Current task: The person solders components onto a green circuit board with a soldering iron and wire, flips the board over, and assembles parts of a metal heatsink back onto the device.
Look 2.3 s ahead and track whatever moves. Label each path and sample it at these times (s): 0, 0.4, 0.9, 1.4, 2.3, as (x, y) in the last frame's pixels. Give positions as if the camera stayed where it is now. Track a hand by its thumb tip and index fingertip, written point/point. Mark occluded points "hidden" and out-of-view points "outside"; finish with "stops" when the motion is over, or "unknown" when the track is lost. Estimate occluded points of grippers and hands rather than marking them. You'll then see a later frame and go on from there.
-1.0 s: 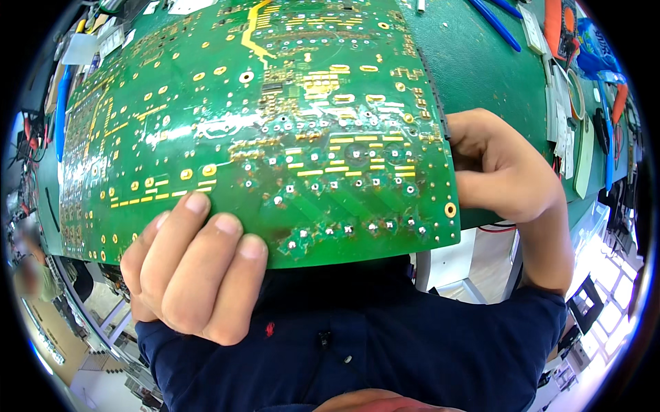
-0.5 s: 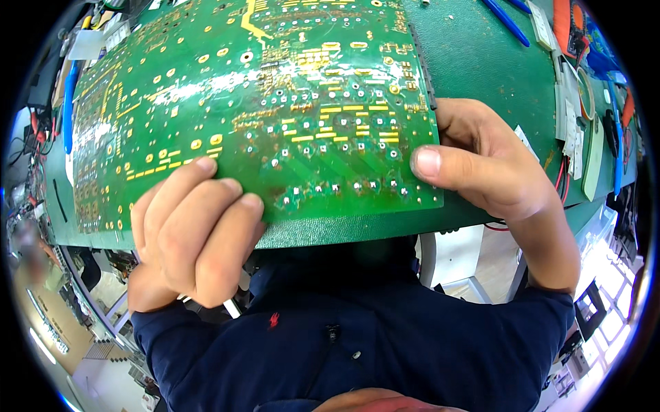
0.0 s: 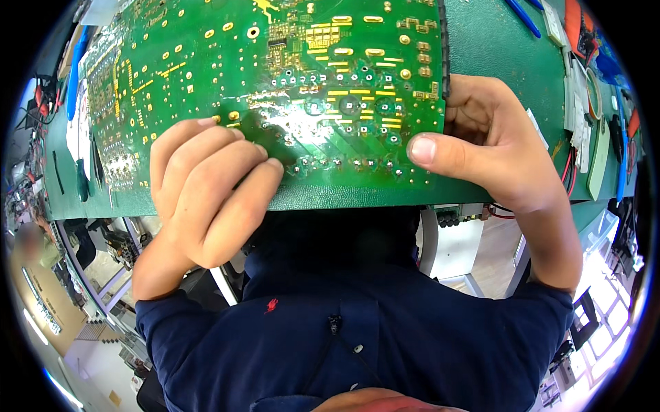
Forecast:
left hand: (263, 176)/(266, 156) (257, 189)/(259, 170) (270, 188)/(262, 184) (270, 198)/(254, 173) (275, 188)/(252, 165)
right hand: (414, 153)/(379, 114) (415, 161)/(377, 112) (434, 153)/(400, 93) (443, 142)/(402, 102) (442, 138)/(401, 102)

